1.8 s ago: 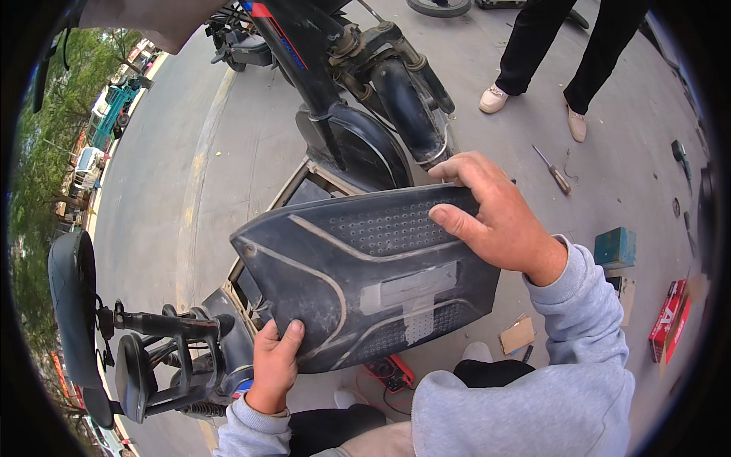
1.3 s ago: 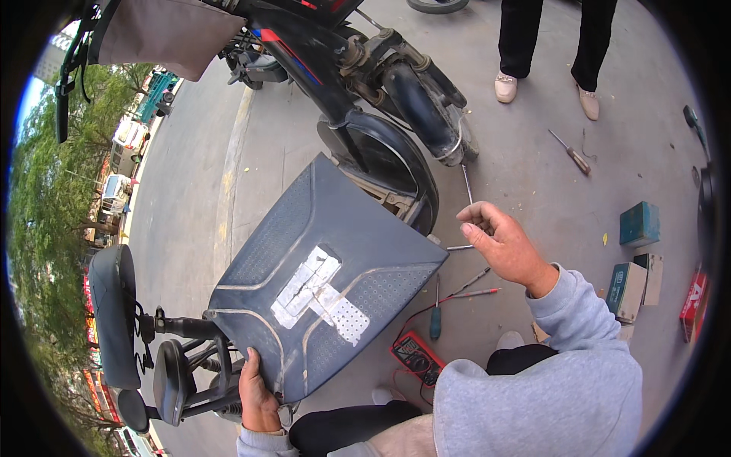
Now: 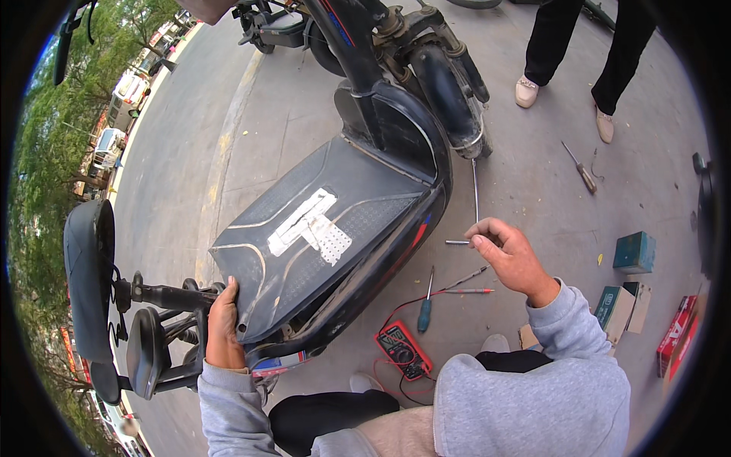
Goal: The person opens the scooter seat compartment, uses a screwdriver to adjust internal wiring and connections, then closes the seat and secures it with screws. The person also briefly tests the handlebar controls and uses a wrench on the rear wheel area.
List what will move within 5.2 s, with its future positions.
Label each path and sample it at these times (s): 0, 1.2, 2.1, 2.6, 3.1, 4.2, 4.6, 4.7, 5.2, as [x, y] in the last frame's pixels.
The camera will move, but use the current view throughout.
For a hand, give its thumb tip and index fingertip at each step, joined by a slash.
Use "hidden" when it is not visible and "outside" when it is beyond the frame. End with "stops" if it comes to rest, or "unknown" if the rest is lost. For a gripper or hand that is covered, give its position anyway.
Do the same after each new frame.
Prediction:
dark gray footboard cover with tape: [318, 234] [323, 233] [317, 242] [317, 246] [336, 273] stops
red multimeter with leads: [403, 350] [403, 350] [403, 350] [403, 350] [403, 350] [403, 350] [403, 350] [404, 355] [427, 363]
left hand: [230, 274]/[248, 273] [235, 279]/[252, 279] [271, 320]/[269, 310] [293, 343]/[282, 320] [274, 326]/[268, 314] [269, 313]/[267, 309] [276, 309]/[270, 307] stops
right hand: [473, 240]/[469, 237] [411, 247]/[398, 226] [394, 250]/[369, 231] [393, 249]/[366, 231] [488, 242]/[487, 239] [497, 313]/[494, 305] [416, 332]/[402, 325] [393, 345]/[377, 334] [438, 349]/[429, 345]

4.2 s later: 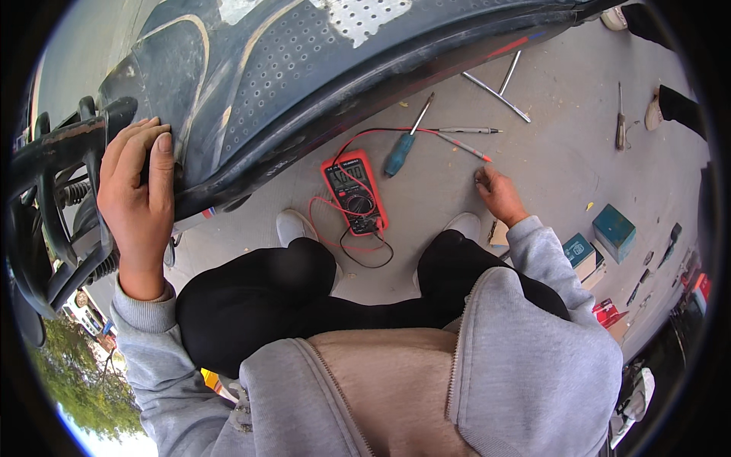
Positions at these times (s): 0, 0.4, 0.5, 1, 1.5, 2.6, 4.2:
red multimeter with leads: [354, 193] [354, 193] [357, 202] [396, 223] stops
left hand: [161, 138]/[159, 129] [172, 129]/[163, 126] [173, 129]/[163, 126] [177, 132]/[168, 121] [175, 132]/[167, 134] [241, 139]/[193, 93] [281, 168]/[207, 80]
right hand: [477, 187]/[477, 176] [387, 178]/[370, 162] [348, 185]/[329, 164] [403, 205]/[390, 195] [342, 202]/[336, 196] [173, 50]/[164, 54] [175, 29]/[169, 26]

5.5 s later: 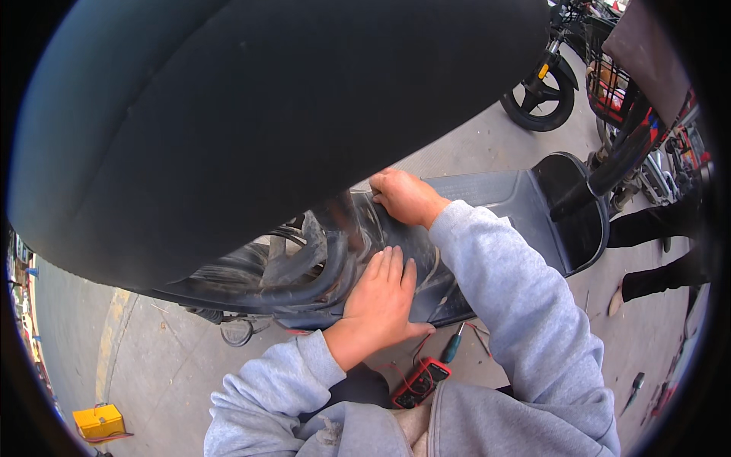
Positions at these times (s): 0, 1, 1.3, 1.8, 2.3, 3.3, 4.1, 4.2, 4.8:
brown-handled screwdriver: [585, 317] [585, 317] [585, 317] [585, 317] [585, 317] [609, 335] [393, 140] stops
left hand: [428, 326]/[407, 259] [406, 304]/[396, 253] [403, 300]/[391, 251] [390, 294]/[379, 246] [373, 290]/[363, 246] [408, 300]/[399, 259] [426, 323]/[407, 256] stops
right hand: [375, 198]/[378, 192] [495, 336]/[497, 332] [512, 325]/[517, 315] [547, 363]/[556, 360] [565, 333]/[582, 328] [628, 334]/[625, 328] [385, 115]/[401, 114] stops

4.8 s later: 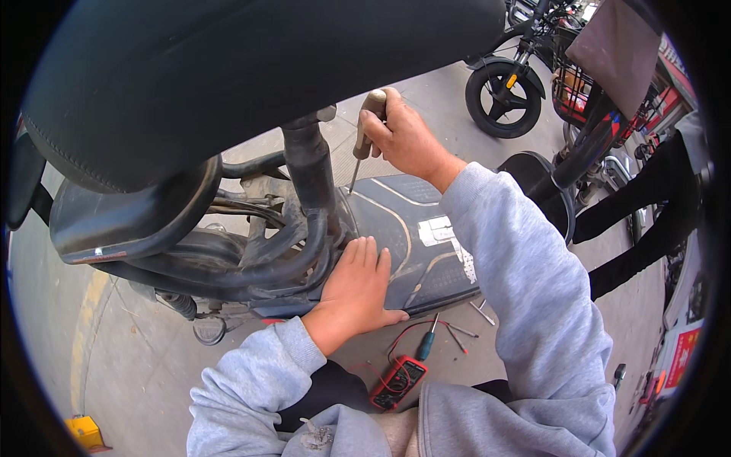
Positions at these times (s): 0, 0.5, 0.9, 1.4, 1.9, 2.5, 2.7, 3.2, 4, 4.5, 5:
brown-handled screwdriver: [364, 139] [360, 140] [353, 147] stops
right hand: [360, 112]/[375, 114] [359, 112]/[368, 106] [334, 122]/[352, 110] [337, 119]/[352, 107] [332, 123]/[349, 121] [325, 123]/[349, 117] [336, 128]/[357, 118] [332, 128]/[346, 117] [339, 126]/[354, 117] [328, 126]/[351, 120] [353, 130]/[360, 119]

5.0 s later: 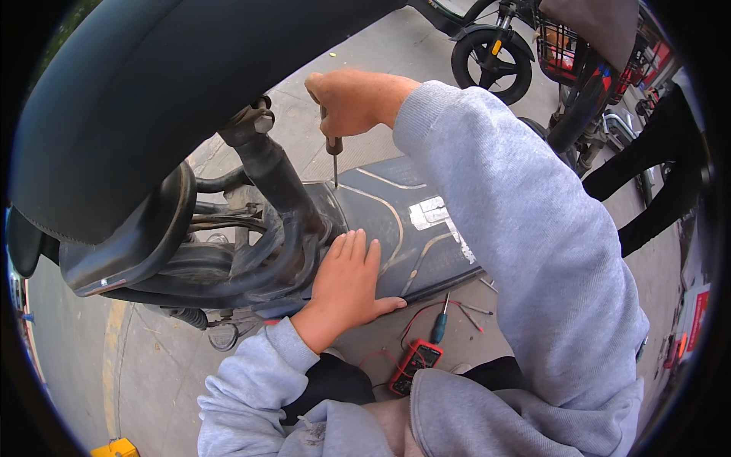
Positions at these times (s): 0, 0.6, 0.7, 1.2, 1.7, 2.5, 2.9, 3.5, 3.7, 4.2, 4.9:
brown-handled screwdriver: [333, 143] [333, 148] [333, 149] [332, 153] [329, 153] [329, 148] [321, 156] [324, 148] [322, 149] [319, 146] [500, 207]
left hand: [400, 299]/[371, 238] [406, 252]/[355, 199] [406, 251]/[355, 198] [405, 250]/[355, 198] [406, 249]/[356, 197] [408, 247]/[356, 193] [409, 245]/[357, 194] [348, 306]/[345, 324] [355, 290]/[348, 303] [359, 287]/[350, 301] [359, 283]/[353, 294]
right hand: [325, 124]/[332, 112] [331, 140]/[314, 137] [322, 137]/[308, 132] [315, 133]/[306, 127] [313, 137]/[306, 129] [317, 133]/[321, 116] [304, 144]/[305, 124] [298, 130]/[310, 111] [297, 138]/[307, 117] [293, 129]/[304, 114] [324, 63]/[345, 55]

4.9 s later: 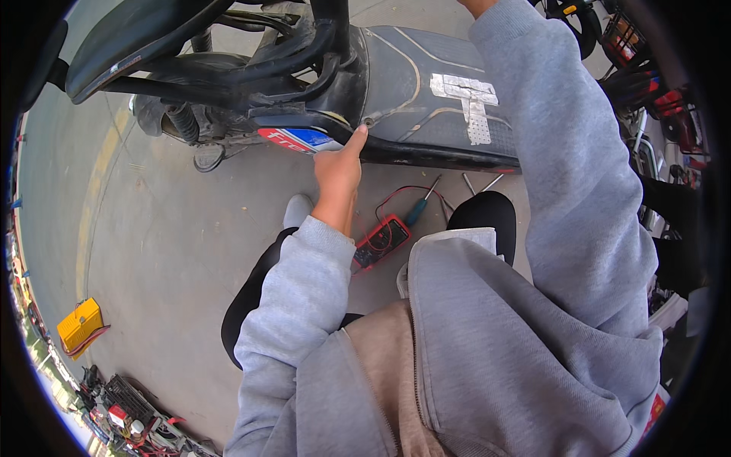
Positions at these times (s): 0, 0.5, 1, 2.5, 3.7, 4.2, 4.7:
brown-handled screwdriver: [516, 118] [561, 189] [535, 188] [489, 183] [487, 181] [489, 182] [494, 185]
left hand: [359, 129]/[349, 142] [290, 126]/[297, 148] [361, 178]/[350, 135] [344, 160]/[353, 134] [350, 151]/[355, 129] [350, 156]/[352, 128] [366, 158]/[353, 134]
right hand: outside [579, 198]/[570, 193] [550, 177]/[542, 179] [537, 169]/[525, 166] [535, 164]/[525, 163] [537, 165]/[526, 164] [538, 174]/[527, 172]

